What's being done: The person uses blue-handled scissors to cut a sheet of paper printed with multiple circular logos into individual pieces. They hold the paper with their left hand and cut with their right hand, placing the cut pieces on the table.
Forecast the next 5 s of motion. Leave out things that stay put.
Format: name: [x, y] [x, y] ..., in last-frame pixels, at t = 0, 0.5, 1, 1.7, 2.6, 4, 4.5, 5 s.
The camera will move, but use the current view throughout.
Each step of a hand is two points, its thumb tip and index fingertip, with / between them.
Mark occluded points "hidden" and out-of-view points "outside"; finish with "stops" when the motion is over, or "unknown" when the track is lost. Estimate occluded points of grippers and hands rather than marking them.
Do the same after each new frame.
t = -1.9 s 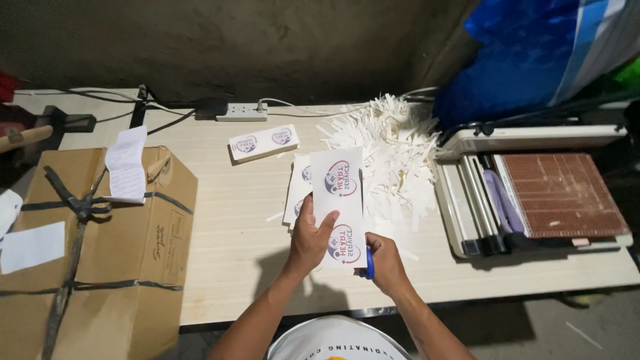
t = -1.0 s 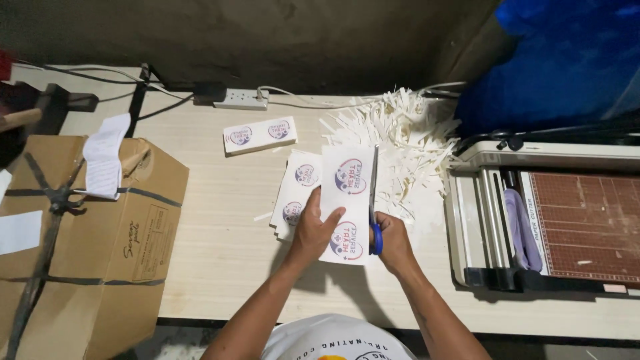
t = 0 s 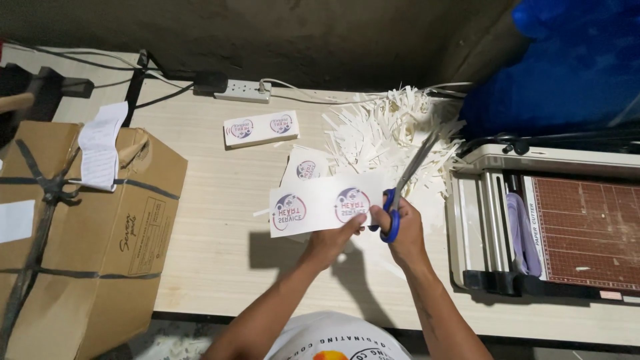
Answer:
blue-handled scissors: [400, 188] [356, 236] [357, 220] [364, 209] [376, 206] [349, 228] [349, 221] [353, 216]
paper sheet with two logos: [326, 205] [292, 172] [300, 168] [309, 175] [317, 164] [314, 138] [319, 139] [331, 141]
left hand: [365, 220]/[361, 209] [340, 176]/[338, 176] [345, 171]/[346, 171] [354, 184]/[348, 182] [353, 187]/[350, 190] [329, 171]/[322, 159] [332, 172]/[325, 158] [338, 178]/[329, 158]
right hand: [373, 207]/[376, 209] [338, 255]/[344, 251] [341, 240]/[344, 243] [345, 226]/[350, 231] [357, 221]/[363, 227] [334, 247]/[338, 247] [337, 241]/[339, 246] [337, 236]/[343, 242]

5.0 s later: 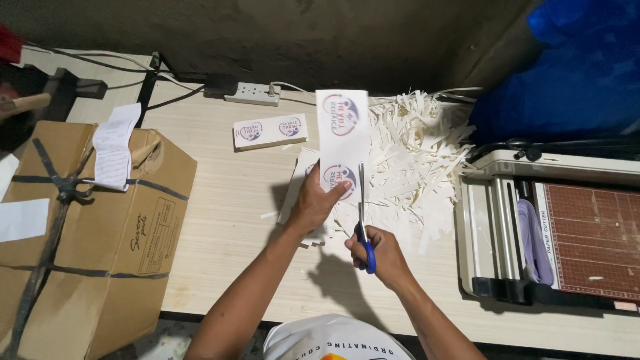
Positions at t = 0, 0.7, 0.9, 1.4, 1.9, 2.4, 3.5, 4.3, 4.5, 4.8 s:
blue-handled scissors: [363, 222] [365, 215] [367, 215] [372, 201] [378, 194] [382, 187] [416, 175] [383, 209] [373, 215] [373, 218]
paper sheet with two logos: [343, 146] [347, 150] [349, 152] [354, 158] [359, 165] [362, 172] [365, 205] [307, 183] [276, 145] [263, 122]
left hand: [350, 183]/[340, 163] [354, 188]/[346, 171] [355, 191]/[347, 173] [359, 196]/[351, 181] [360, 203]/[353, 187] [362, 209]/[359, 194] [358, 237]/[355, 214] [284, 202]/[283, 193] [258, 169]/[254, 162] [243, 145]/[240, 141]
right hand: [347, 241]/[352, 248] [349, 232]/[357, 241] [349, 232]/[357, 240] [353, 217]/[358, 226] [359, 207]/[360, 216] [360, 201]/[358, 204] [391, 186]/[394, 190] [366, 221]/[369, 225] [358, 230]/[367, 236] [359, 232]/[369, 238]

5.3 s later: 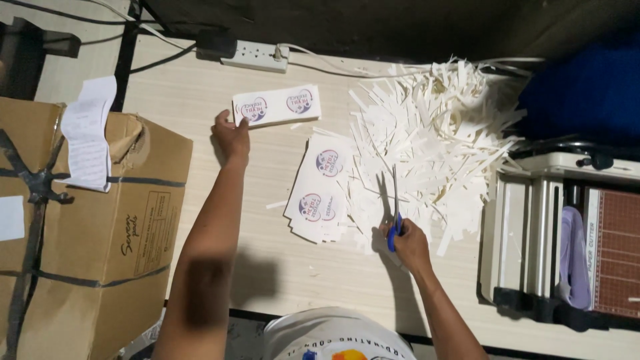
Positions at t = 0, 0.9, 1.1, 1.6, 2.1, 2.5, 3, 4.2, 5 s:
blue-handled scissors: [396, 212] [393, 212] [399, 217] [407, 228] [388, 236] [371, 249] [375, 245] [386, 233] [428, 211]
paper sheet with two logos: [276, 105] [289, 139] stops
paper sheet with two logos: [320, 185] [310, 177] [308, 188] [338, 213] [316, 201] [311, 196] [310, 196] [323, 203] [357, 228]
left hand: [247, 121]/[232, 115] [300, 194]/[294, 186] [322, 213]/[310, 195] [363, 245]/[358, 231] [354, 219]/[349, 208] [354, 207]/[352, 194] [359, 207]/[356, 197] [368, 218]/[359, 209] [353, 224]/[351, 197]
right hand: [382, 228]/[392, 237] [376, 228]/[391, 237] [378, 229]/[386, 231] [380, 243]/[382, 235] [368, 257]/[371, 250] [355, 273]/[359, 267] [362, 268]/[363, 269] [366, 254]/[372, 262] [404, 227]/[401, 221]

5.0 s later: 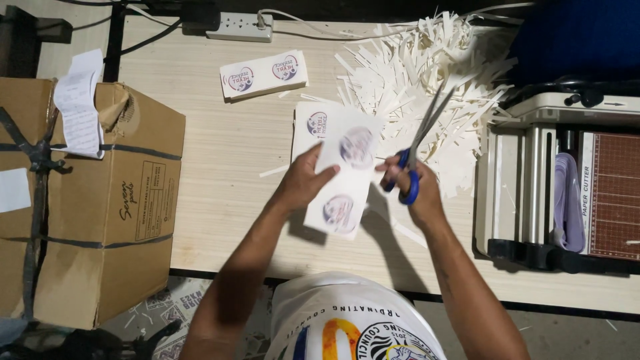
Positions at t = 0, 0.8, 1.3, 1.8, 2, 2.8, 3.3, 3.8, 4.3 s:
blue-handled scissors: [414, 150] [398, 163] [361, 197] [363, 188] [363, 188] [373, 177] [408, 160] [399, 158] [356, 195]
paper sheet with two logos: [344, 174] [318, 163] [299, 143] [304, 144] [304, 144] [317, 153] [326, 144] [353, 122] [323, 89]
left hand: [339, 169]/[338, 144] [358, 170]/[356, 168] [344, 145]/[342, 144] [349, 145]/[347, 145] [349, 146]/[349, 147] [360, 158]/[357, 156] [359, 181]/[353, 174] [359, 162]/[351, 154] [336, 137]/[332, 133]
right hand: [389, 167]/[388, 164] [371, 180]/[376, 184] [344, 220]/[350, 215] [348, 210]/[353, 214] [350, 210]/[354, 214] [352, 197]/[359, 205] [382, 177]/[381, 176] [371, 177]/[376, 174] [342, 219]/[347, 215]

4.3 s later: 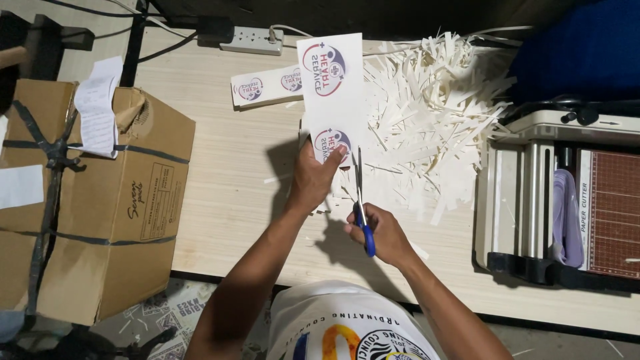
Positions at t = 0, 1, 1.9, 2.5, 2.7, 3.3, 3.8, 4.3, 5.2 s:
blue-handled scissors: [360, 205] [364, 195] [368, 185] [377, 178] [376, 177] [378, 167] [390, 160] [390, 155] [424, 155]
paper sheet with two logos: [333, 102] [344, 107] [349, 118] [359, 137] [357, 136] [356, 144] [364, 148] [367, 142] [351, 159]
left hand: [343, 147]/[339, 144] [352, 153]/[347, 147] [357, 161]/[352, 155] [363, 177]/[358, 166] [361, 176]/[357, 167] [362, 184]/[359, 167] [365, 192]/[364, 169] [370, 181]/[366, 161] [315, 168]/[314, 157]
right hand: [345, 228]/[351, 225] [348, 215]/[353, 220] [353, 207]/[356, 212] [355, 195]/[357, 199] [354, 195]/[361, 204] [357, 186]/[361, 193] [367, 177]/[364, 176] [366, 168]/[368, 177] [399, 168]/[403, 167]

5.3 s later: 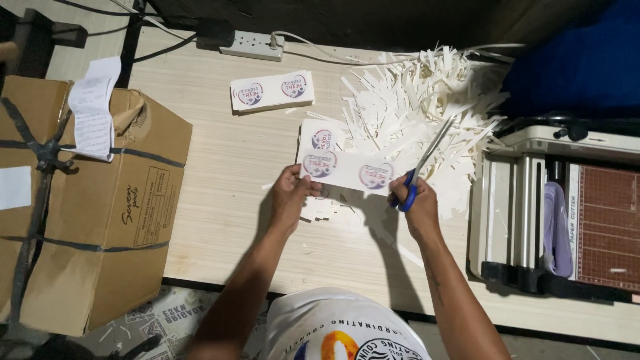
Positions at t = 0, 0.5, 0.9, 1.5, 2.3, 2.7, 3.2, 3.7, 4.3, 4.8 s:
blue-handled scissors: [417, 170] [383, 190] [382, 191] [384, 188] [379, 186] [388, 182] [391, 170] [358, 206] [360, 197] [363, 193]
paper sheet with two logos: [347, 170] [273, 90] stops
paper sheet with two logos: [320, 143] [320, 143] [320, 143] [324, 153] [317, 154] [305, 141] [321, 184] [296, 161] [297, 157] [296, 162]
left hand: [309, 176]/[309, 170] [251, 113]/[247, 108] [247, 106]/[236, 104] [320, 174]/[299, 158] [303, 164]/[292, 161] [307, 162]/[298, 152] [353, 193]/[348, 181] [342, 152]/[339, 147] [346, 154]/[344, 146] [350, 160]/[347, 156]
right hand: [393, 184]/[395, 184] [371, 208]/[386, 211] [375, 208]/[387, 207] [378, 206]/[389, 207] [376, 206]/[386, 206] [369, 192]/[375, 200] [365, 190]/[371, 189] [341, 228]/[346, 222] [349, 220]/[350, 222] [345, 213]/[351, 219]

